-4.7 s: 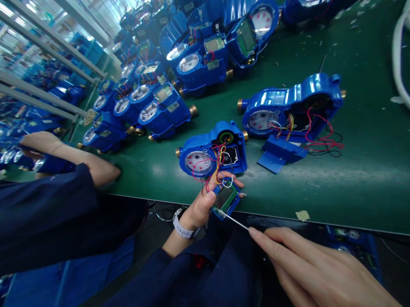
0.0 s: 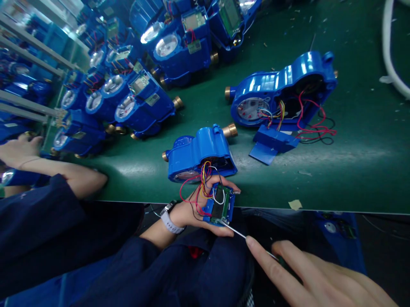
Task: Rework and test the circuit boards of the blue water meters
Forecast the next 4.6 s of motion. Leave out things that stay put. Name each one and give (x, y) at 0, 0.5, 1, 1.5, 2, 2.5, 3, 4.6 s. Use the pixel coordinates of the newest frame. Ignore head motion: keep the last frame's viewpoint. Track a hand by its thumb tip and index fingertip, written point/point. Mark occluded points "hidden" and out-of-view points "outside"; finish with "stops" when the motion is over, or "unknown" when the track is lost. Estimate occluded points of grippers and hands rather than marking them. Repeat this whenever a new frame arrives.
thin screwdriver: hidden hidden (244, 235) (233, 227) (244, 230) (242, 229) (236, 223) (320, 235)

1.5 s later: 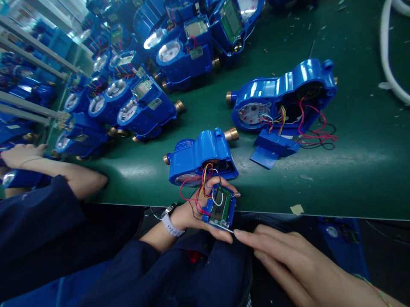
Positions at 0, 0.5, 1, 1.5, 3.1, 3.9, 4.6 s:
thin screwdriver: (235, 233) (246, 236) (243, 235) (238, 228) (324, 242) (248, 230) (247, 231)
left hand: (229, 251)/(228, 189) (228, 251)/(225, 185) (231, 252)/(228, 187) (236, 250)/(232, 190) (231, 249)/(230, 190) (229, 257)/(229, 187) (223, 258)/(229, 188)
right hand: (271, 250)/(237, 237) (299, 262)/(249, 239) (297, 261)/(247, 235) (242, 230)/(240, 239) (332, 244)/(311, 239) (301, 249)/(249, 230) (267, 246)/(219, 222)

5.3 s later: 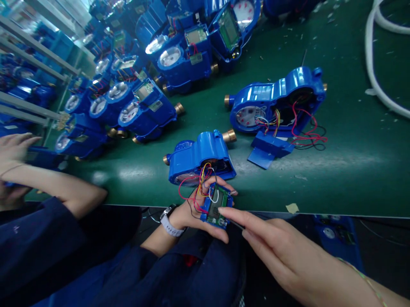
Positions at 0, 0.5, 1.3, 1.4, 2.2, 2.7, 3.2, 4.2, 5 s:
thin screwdriver: (242, 228) hidden hidden hidden (261, 228) (266, 221) (239, 236) hidden (237, 233)
right hand: (250, 232)/(218, 212) (262, 242)/(215, 217) (258, 243)/(213, 219) (257, 242)/(211, 217) (257, 220)/(237, 211) (285, 252)/(262, 220) (277, 255)/(241, 242) unknown

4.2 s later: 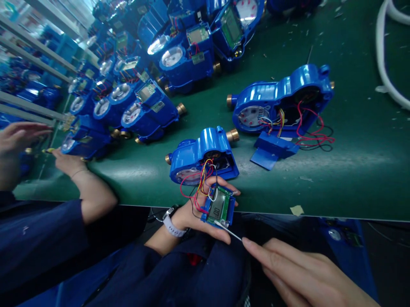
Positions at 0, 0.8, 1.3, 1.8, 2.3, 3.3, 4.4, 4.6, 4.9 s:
thin screwdriver: hidden (240, 236) (242, 238) (236, 237) (235, 234) (233, 230) hidden hidden hidden
left hand: (227, 251)/(225, 187) (226, 251)/(225, 186) (225, 253)/(224, 186) (227, 253)/(226, 189) (229, 252)/(226, 188) (233, 248)/(220, 183) (229, 256)/(228, 185) (232, 257)/(227, 186) (232, 258)/(225, 185)

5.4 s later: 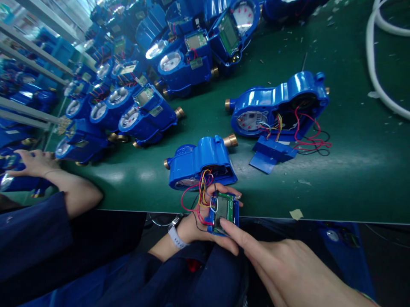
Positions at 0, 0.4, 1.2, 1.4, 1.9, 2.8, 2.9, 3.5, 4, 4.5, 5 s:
thin screwdriver: hidden hidden hidden hidden hidden (236, 233) (236, 233) (235, 232) (236, 233) (243, 243) (242, 244)
left hand: (236, 262)/(227, 193) (238, 247)/(227, 192) unknown
right hand: (271, 265)/(224, 226) (262, 263)/(217, 228) (251, 259)/(215, 224) (248, 249)/(215, 217) (272, 260)/(230, 236) (275, 256)/(233, 234) (272, 256)/(233, 233) (268, 256)/(232, 231) (261, 254)/(230, 230) (257, 256)/(228, 236) (265, 253)/(224, 243)

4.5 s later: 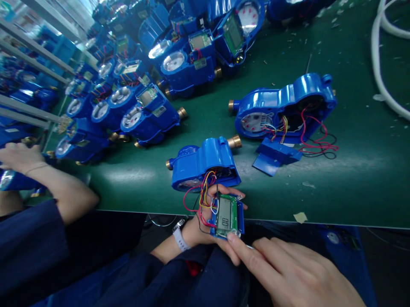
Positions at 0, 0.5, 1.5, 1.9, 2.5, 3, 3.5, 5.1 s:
thin screwdriver: (249, 247) (247, 248) (244, 250) hidden hidden hidden (247, 239) (255, 244)
left hand: (236, 267)/(224, 195) (238, 275)/(229, 195) (240, 267)/(237, 199) (242, 265)/(238, 199) (243, 246)/(234, 193) (239, 268)/(230, 190) (237, 270)/(239, 196) (241, 265)/(235, 203)
right hand: (263, 261)/(232, 239) (270, 258)/(229, 247) (253, 249)/(226, 236) (257, 251)/(221, 226) (261, 253)/(218, 225) (252, 239)/(225, 211) (290, 268)/(245, 244) (280, 253)/(237, 232)

